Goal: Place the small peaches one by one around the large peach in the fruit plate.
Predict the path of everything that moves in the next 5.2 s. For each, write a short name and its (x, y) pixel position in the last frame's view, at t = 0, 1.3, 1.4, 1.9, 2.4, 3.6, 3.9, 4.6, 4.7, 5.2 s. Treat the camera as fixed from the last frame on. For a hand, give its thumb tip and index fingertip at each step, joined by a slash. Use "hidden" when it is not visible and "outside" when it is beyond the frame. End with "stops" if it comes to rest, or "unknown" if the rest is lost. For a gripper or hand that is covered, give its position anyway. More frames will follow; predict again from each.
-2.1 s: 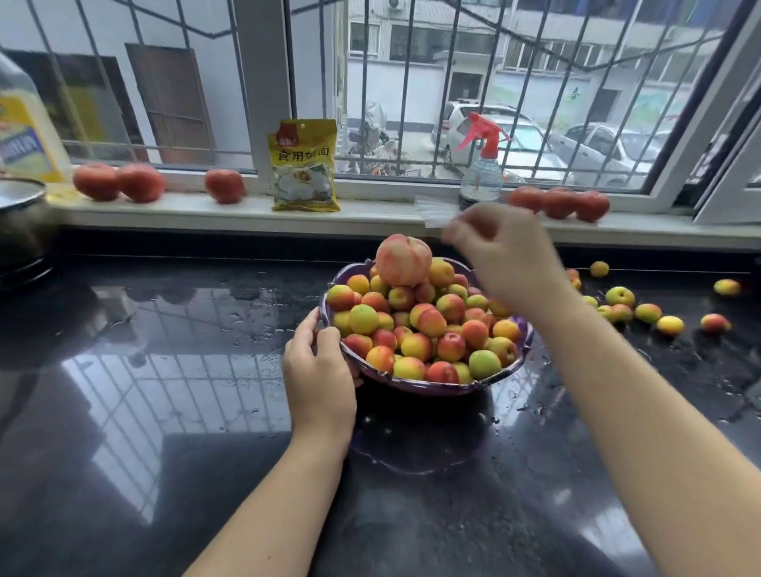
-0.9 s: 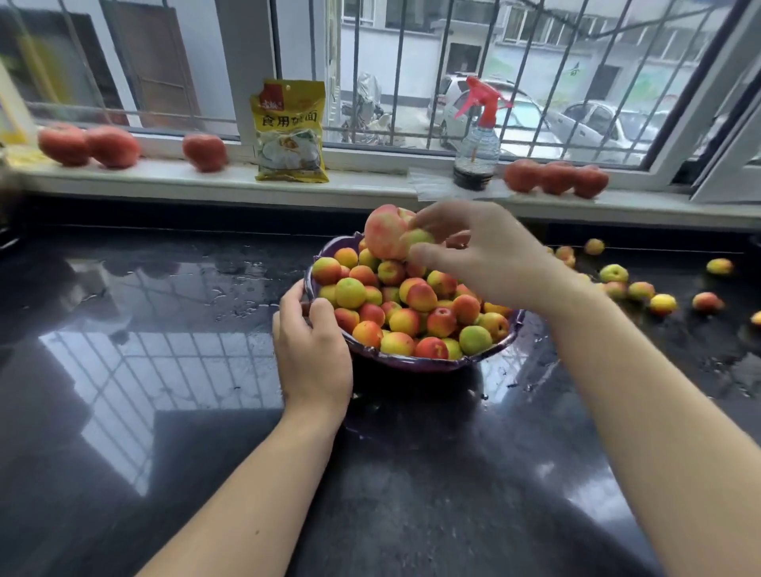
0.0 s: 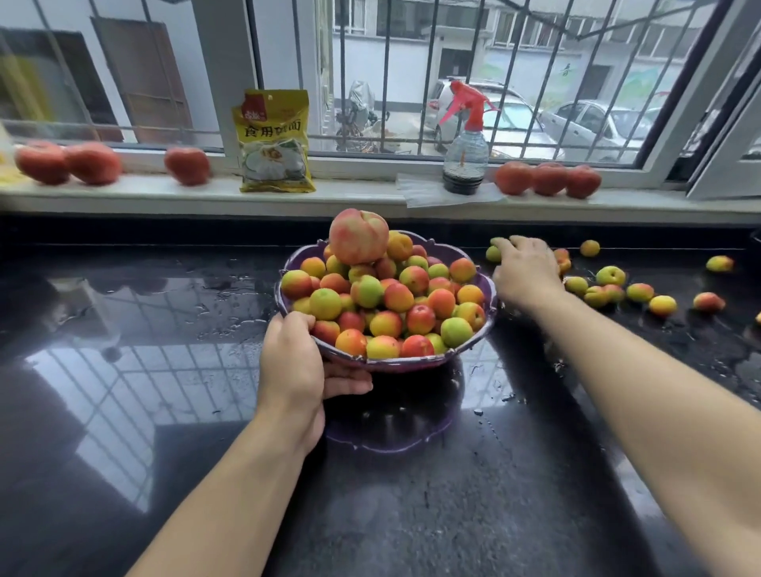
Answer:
purple fruit plate: (386, 307) (372, 297) stops
small red peach: hidden hidden hidden hidden (427, 240) (410, 271) stops
small greenish-yellow peach: (493, 253) (493, 253) (493, 253) hidden hidden (495, 253) (426, 214) (370, 258) stops
small yellow peach: hidden hidden hidden hidden hidden hidden hidden (550, 271) (540, 267) (487, 249)
left hand: (308, 319)/(330, 318) (322, 314)/(310, 305) stops
right hand: (503, 271)/(498, 243) (500, 265)/(483, 254) (511, 274)/(503, 260) (482, 253)/(489, 252) (425, 241)/(428, 221) (501, 263)/(493, 250) (418, 207)/(426, 203) (518, 296)/(510, 287) (539, 292)/(536, 281) (551, 276)/(547, 266)

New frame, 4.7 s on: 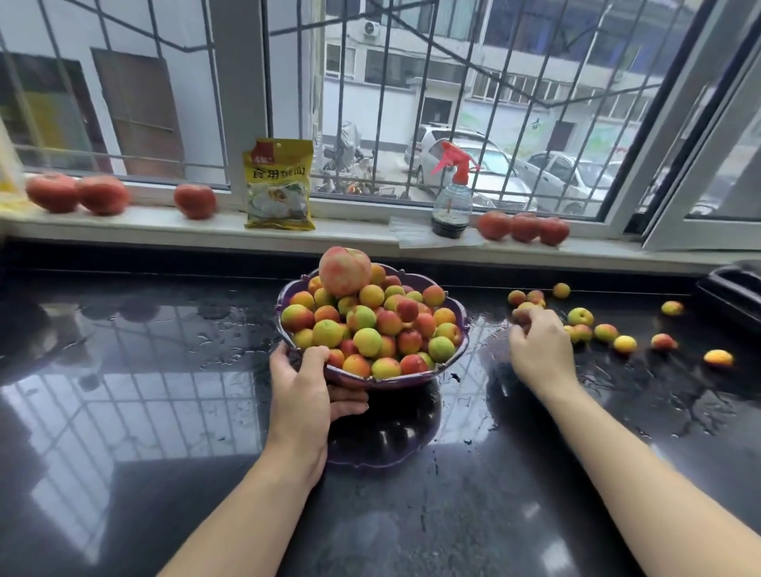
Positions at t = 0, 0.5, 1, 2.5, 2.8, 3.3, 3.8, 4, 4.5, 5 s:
small yellow peach: (519, 308) (472, 290) (423, 272) (421, 279) stops
small red-orange peach: (516, 299) (516, 299) (516, 299) (467, 268) (417, 285) (424, 292) stops
small red-green peach: (581, 333) (581, 333) (581, 333) (581, 333) (581, 333) (568, 333) (558, 332) (554, 332) (443, 309) (442, 310)
small red and yellow peach: (562, 331) (562, 331) (562, 331) (562, 331) (562, 331) (562, 331) (562, 331) (562, 331) (562, 331) (481, 320)
right hand: (519, 330)/(516, 320) (529, 315)/(525, 306) (420, 270)/(421, 259) (465, 255)/(462, 264) (418, 275)/(413, 265) (542, 339)/(535, 325) (562, 337)/(557, 322) (561, 351)/(563, 340) (443, 291)/(441, 284) (522, 323)/(538, 299)

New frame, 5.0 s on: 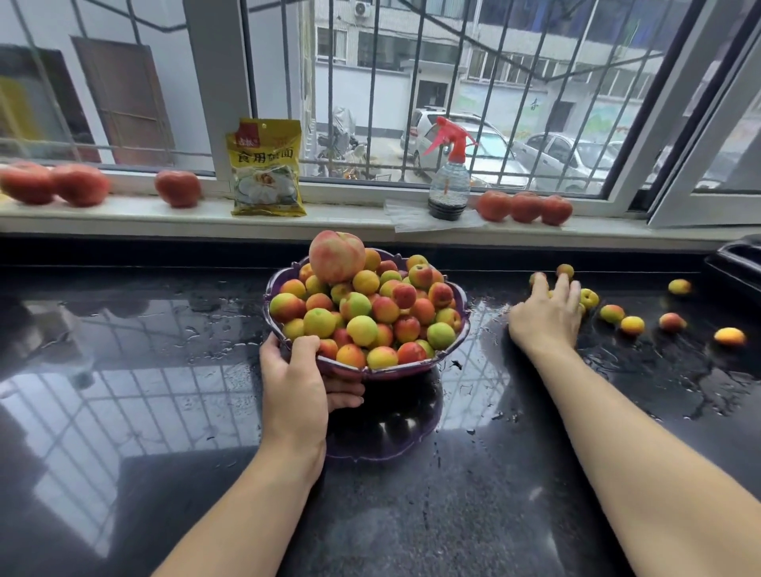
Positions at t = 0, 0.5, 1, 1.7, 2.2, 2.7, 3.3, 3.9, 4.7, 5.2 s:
small red and yellow peach: (474, 301) (414, 296) (372, 293) (403, 325) stops
small green-red peach: (567, 306) (567, 306) (567, 306) hidden hidden (502, 382) (448, 318) (429, 307) stops
small yellow-red peach: (541, 288) (541, 288) (541, 288) (541, 288) (541, 288) (541, 288) (541, 288) (501, 287) (442, 286) (423, 274)
right hand: (525, 306)/(541, 281) (531, 314)/(529, 314) (369, 291)/(356, 284) (536, 310)/(544, 288) (544, 316)/(548, 309) (477, 341)/(487, 335) (420, 313)/(419, 296) (535, 295)/(535, 280) (443, 290)/(453, 269) (488, 280)/(478, 270)

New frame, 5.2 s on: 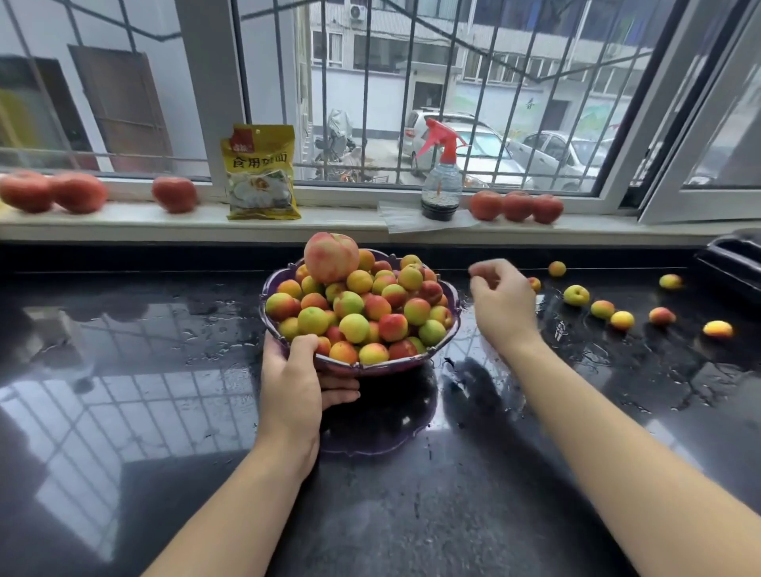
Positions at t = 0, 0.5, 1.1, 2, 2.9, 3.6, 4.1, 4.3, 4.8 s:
purple fruit plate: (360, 315) (361, 316) (361, 316) (373, 309) (394, 300) (393, 298) (500, 294) (525, 289) (530, 290)
small green peach with red blush: (348, 305) (348, 305) (348, 305) (348, 305) (348, 305) (348, 305) (479, 283) (505, 279) (516, 277)
small yellow-green peach: (353, 328) (353, 328) (353, 328) (353, 328) (353, 328) (353, 328) (487, 301) (515, 295) (525, 293)
small red-green peach: (430, 292) (430, 292) (430, 292) (430, 292) (430, 292) (430, 292) (555, 286) (581, 282) (588, 280)
small red and yellow peach: (392, 327) (392, 327) (392, 327) (392, 327) (392, 327) (392, 327) (520, 307) (547, 300) (558, 298)
small green-red peach: (416, 310) (416, 310) (416, 310) (416, 310) (416, 310) (416, 310) (546, 297) (572, 291) (578, 290)
small yellow-red peach: (410, 278) (410, 278) (410, 278) (410, 278) (410, 278) (410, 278) (539, 272) (564, 268) (570, 266)
small dark red and orange peach: (534, 284) (471, 270) (380, 249) (437, 267) (437, 267) (437, 267) (543, 268) (561, 263) (541, 263)
small golden peach: (556, 269) (556, 269) (556, 269) hidden (447, 222) hidden hidden hidden hidden
left hand: (312, 334)/(316, 318) (310, 336)/(319, 327) (312, 334)/(313, 318) (321, 328)/(281, 299) (346, 312)/(314, 296) (362, 313)/(307, 292) (457, 297)/(408, 283) (478, 290)/(441, 276) (484, 286)/(451, 271)
right hand: (478, 279)/(469, 269) (508, 287)/(515, 289) (379, 252)/(377, 239) (539, 283)/(542, 271) (446, 213)/(446, 209) (529, 295)/(518, 291) (650, 292)/(639, 284) (668, 291)/(655, 285) (653, 286)/(660, 280)

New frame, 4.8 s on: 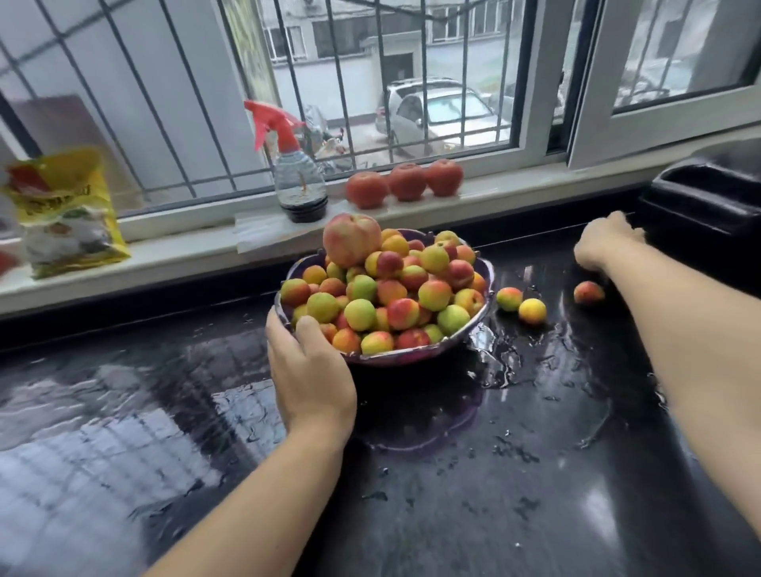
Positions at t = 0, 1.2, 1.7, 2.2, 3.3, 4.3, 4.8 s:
purple fruit plate: (384, 301) (370, 302) (365, 305) (367, 304) (317, 305) stops
small bright yellow peach: (531, 312) (531, 312) (472, 244) (328, 292) stops
small dimpled green peach: hidden hidden hidden hidden (423, 193) (353, 271) (353, 271)
small red and green peach: (509, 299) (509, 299) (509, 299) (509, 299) (509, 299) (504, 297) (403, 259)
left hand: (296, 317)/(280, 296) (308, 322)/(297, 293) (308, 324)/(301, 290) (311, 321)/(283, 288) (284, 335)/(225, 300) (274, 333)/(219, 302) (279, 339)/(219, 302)
right hand: (590, 247)/(600, 237) (541, 308)/(543, 284) (465, 251)/(475, 227) (475, 204)/(470, 220) (408, 181)/(430, 184) (503, 304)/(494, 296) (393, 265)/(400, 246)

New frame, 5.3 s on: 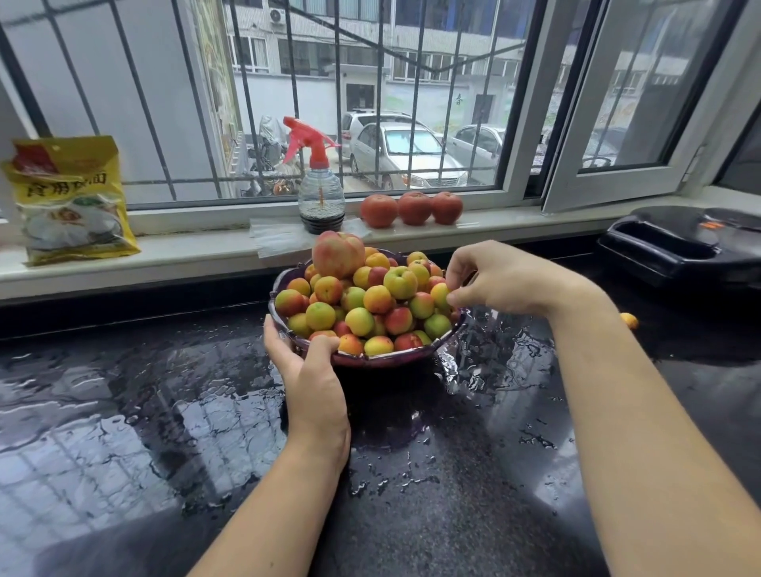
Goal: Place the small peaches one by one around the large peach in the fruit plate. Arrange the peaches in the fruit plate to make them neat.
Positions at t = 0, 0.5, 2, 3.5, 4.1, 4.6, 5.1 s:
purple fruit plate: (367, 310) (367, 310) (367, 310) (367, 311) (363, 312) (365, 312) (313, 325)
small green peach with red blush: (353, 299) (353, 299) (353, 299) (353, 299) (353, 299) (353, 299) (290, 306)
small yellow-green peach: (359, 321) (359, 321) (359, 321) (359, 321) (359, 321) (359, 321) (288, 339)
small red and yellow peach: (398, 319) (398, 319) (398, 319) (398, 319) (398, 319) (398, 319) (336, 344)
small green-red peach: (421, 305) (421, 305) (421, 305) (421, 305) (421, 305) (421, 305) (373, 326)
small bright yellow peach: (378, 299) (378, 299) (378, 299) (378, 299) (378, 299) (378, 299) (313, 314)
small dimpled green peach: (401, 282) (401, 282) (401, 282) (401, 282) (401, 282) (401, 282) (344, 294)
small red and green peach: (442, 296) (446, 301) (446, 311) (446, 311) (446, 311) (446, 311) (410, 336)
small reddish peach: hidden hidden (527, 274) (398, 259) (398, 259) (398, 259) (362, 260)
small orange-yellow peach: (628, 320) (628, 320) (628, 320) hidden (348, 251) (346, 274) (285, 272)
left hand: (335, 338)/(272, 303) (337, 337)/(269, 303) (337, 338)/(267, 305) (349, 342)/(273, 303) (339, 335)/(274, 302) (325, 324)/(276, 301) (224, 363)/(227, 297)
right hand: (444, 300)/(448, 292) (457, 307)/(453, 288) (511, 284)/(512, 272) (545, 305)/(555, 299) (334, 254)/(350, 241) (456, 261)/(447, 284) (436, 289)/(397, 307)

